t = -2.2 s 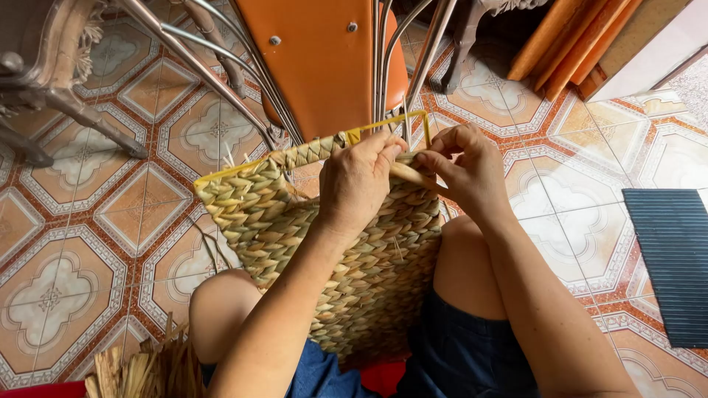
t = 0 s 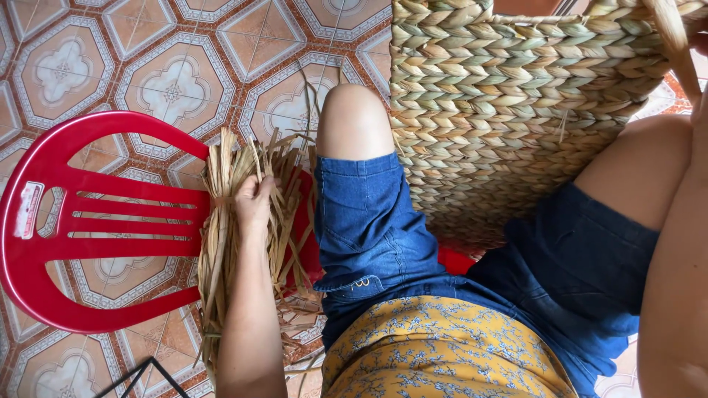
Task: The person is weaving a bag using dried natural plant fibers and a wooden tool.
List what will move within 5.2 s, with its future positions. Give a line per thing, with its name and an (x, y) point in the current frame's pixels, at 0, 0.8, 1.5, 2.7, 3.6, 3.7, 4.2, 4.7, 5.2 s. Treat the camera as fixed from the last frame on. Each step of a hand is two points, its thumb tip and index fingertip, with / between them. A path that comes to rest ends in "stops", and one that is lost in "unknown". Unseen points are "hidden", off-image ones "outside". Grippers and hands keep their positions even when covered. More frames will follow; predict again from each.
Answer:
woven fiber bag: hidden (523, 111) (541, 83) (566, 51) (565, 51) (561, 54) (556, 63) (572, 47) (543, 72)
long dried fiber strand: (261, 177) (296, 176) (484, 102) outside outside outside outside outside outside
left hand: (270, 178)/(272, 177) (293, 142)/(299, 139) outside (663, 18)/(679, 5) outside outside outside outside outside/(697, 13)

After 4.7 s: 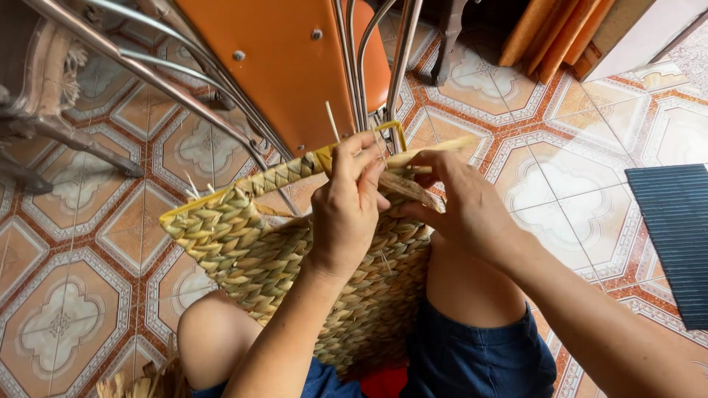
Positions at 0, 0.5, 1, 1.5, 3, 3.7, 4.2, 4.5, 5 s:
long dried fiber strand: (426, 151) (548, 90) (453, 30) (443, 126) (533, 107) (245, 228) (410, 272) (428, 267) (477, 265)
left hand: (380, 161)/(368, 139) (407, 167)/(400, 171) (405, 166)/(395, 173) (395, 156)/(390, 171) (385, 177)/(387, 163) (406, 141)/(406, 146) (398, 150)/(394, 139) (394, 140)/(387, 138) (388, 167)/(383, 173)
right hand: (410, 203)/(425, 157) (429, 154)/(427, 141) (399, 165)/(394, 143) (440, 148)/(430, 135) (619, 69)/(583, 73) (428, 176)/(427, 148) (400, 144)/(400, 129) (401, 144)/(387, 131) (407, 162)/(404, 136)

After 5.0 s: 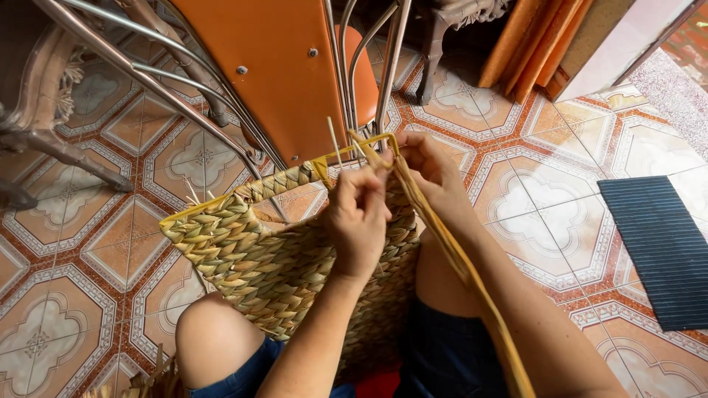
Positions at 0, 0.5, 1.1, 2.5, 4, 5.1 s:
woven fiber bag: (310, 254) (306, 267) (301, 265) (308, 266) (310, 266) (314, 260)
long dried fiber strand: (465, 265) (361, 253) (379, 278) (452, 78) (392, 81) (265, 215)
left hand: (379, 174)/(374, 179) (384, 186)/(377, 185) (394, 169)/(380, 159) (386, 175)/(381, 160) (362, 163)/(356, 161) (330, 205)/(315, 182)
right hand: (397, 169)/(392, 145) (386, 153)/(383, 140) (406, 153)/(405, 145) (395, 145)/(395, 140) (376, 156)/(375, 149) (361, 159)/(362, 154)

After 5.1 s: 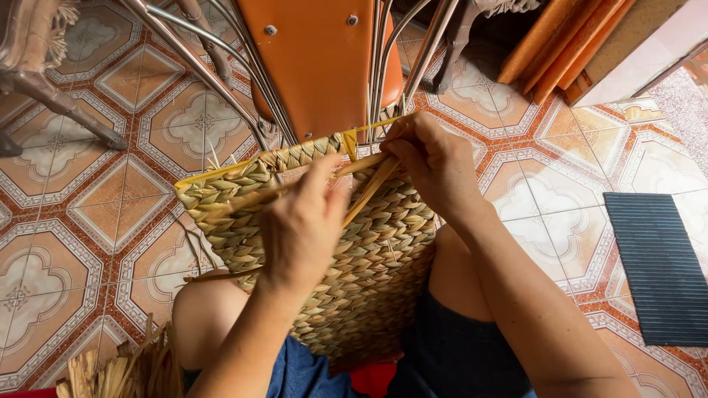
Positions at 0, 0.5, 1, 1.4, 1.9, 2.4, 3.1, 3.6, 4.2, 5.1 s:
woven fiber bag: (332, 243) (333, 257) (335, 254) (331, 244) (324, 257) (315, 243) (319, 248) (315, 242) (319, 246) (323, 251)
long dried fiber strand: (288, 190) (342, 165) (416, 62) (205, 155) (331, 165) (306, 297) (331, 280) (322, 274) (325, 287) (332, 297)
left hand: (357, 187)/(344, 161) (344, 174)/(337, 153) (391, 169)/(391, 154) (328, 183)/(318, 178) (332, 177)/(321, 162) (358, 199)/(343, 187) (368, 165)/(361, 156) (369, 164)/(358, 146) (374, 166)/(370, 143) (367, 168)/(359, 152)
right hand: (393, 144)/(395, 138) (376, 169)/(374, 151) (394, 144)/(392, 143) (377, 156)/(376, 150) (357, 176)/(354, 154) (367, 165)/(363, 148) (384, 134)/(375, 133) (383, 147)/(371, 146) stops

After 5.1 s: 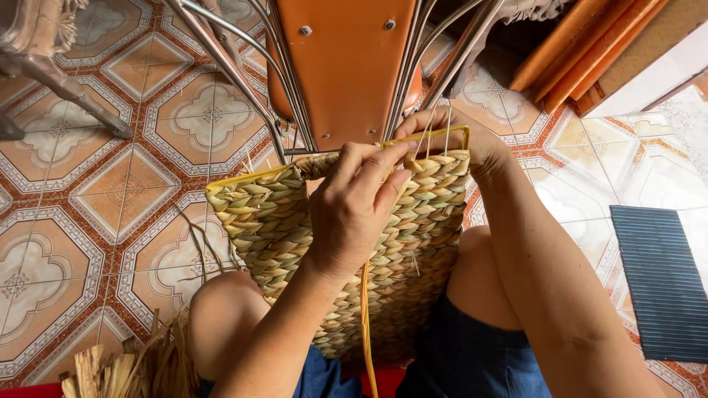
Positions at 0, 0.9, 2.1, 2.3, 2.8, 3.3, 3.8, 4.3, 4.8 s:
long dried fiber strand: (365, 304) (374, 251) (375, 273) (378, 270) (376, 264) (388, 277) (380, 174) (288, 246) (306, 219)
left hand: (405, 170)/(399, 153) (347, 181)/(339, 192) (275, 210)/(266, 217) (258, 189)/(248, 196) (247, 208)/(241, 204) (410, 203)/(382, 173) (381, 180)/(373, 169) (373, 171)/(372, 167) (403, 174)/(390, 151)
right hand: (411, 143)/(400, 139) (425, 105)/(410, 112) (390, 160)/(420, 87) (391, 162)/(421, 86) (425, 156)/(471, 87) (427, 145)/(421, 137) (435, 144)/(431, 135) (424, 201)/(415, 190) (422, 141)/(400, 131)

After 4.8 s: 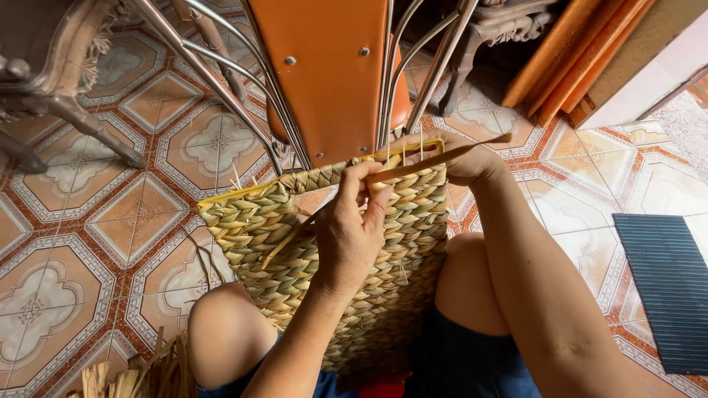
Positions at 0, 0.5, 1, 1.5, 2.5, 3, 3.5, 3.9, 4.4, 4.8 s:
long dried fiber strand: (299, 234) (370, 171) (389, 148) (391, 153) (392, 171) (385, 264) (410, 293) (487, 276) (541, 148) (420, 151)
left hand: (385, 189)/(372, 168) (376, 172)/(363, 173) (388, 164)/(391, 151) (382, 167)/(372, 169) (375, 202)/(377, 190) (368, 174)/(382, 165) (379, 156)/(382, 154) (385, 152)/(389, 152) (400, 157)/(394, 158) (394, 144)/(400, 141)
right hand: (407, 158)/(386, 150) (411, 138)/(401, 138) (405, 142)/(395, 140) (405, 132)/(397, 135) (389, 199)/(381, 170) (429, 277)/(411, 272) (386, 182)/(385, 177) (434, 163)/(447, 156) (437, 148)/(428, 127) (421, 166)/(423, 153)

